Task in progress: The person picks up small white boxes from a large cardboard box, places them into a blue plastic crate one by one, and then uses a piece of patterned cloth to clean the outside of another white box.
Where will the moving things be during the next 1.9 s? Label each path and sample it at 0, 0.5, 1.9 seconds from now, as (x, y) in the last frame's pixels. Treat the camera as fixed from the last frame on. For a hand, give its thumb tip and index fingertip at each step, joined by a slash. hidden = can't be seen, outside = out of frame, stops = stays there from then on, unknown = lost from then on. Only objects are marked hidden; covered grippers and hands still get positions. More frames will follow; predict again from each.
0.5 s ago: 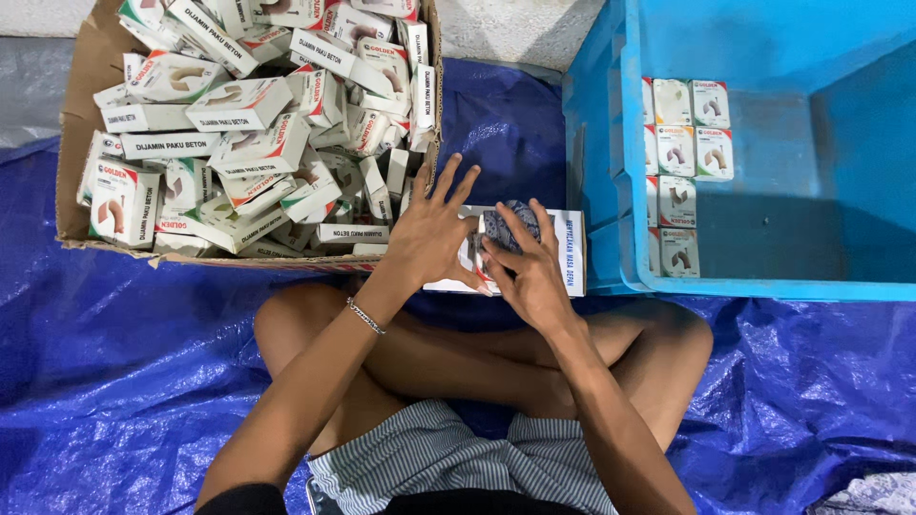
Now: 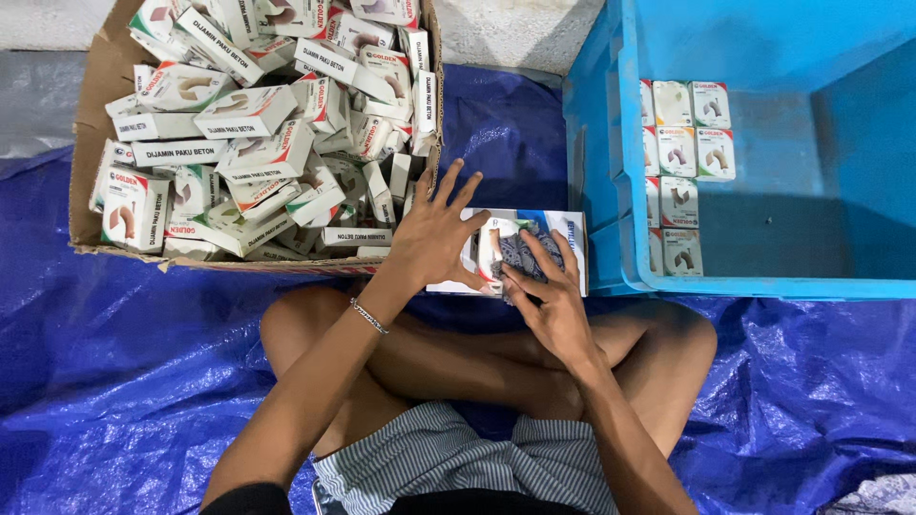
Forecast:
patterned cloth: (527, 255) (528, 259) (544, 265)
small white box: (495, 248) (497, 247) (522, 243)
left hand: (486, 292)/(486, 216) (489, 287)/(483, 204) (519, 292)/(518, 208)
right hand: (511, 279)/(500, 268) (508, 283)/(521, 239) (528, 301)/(519, 272)

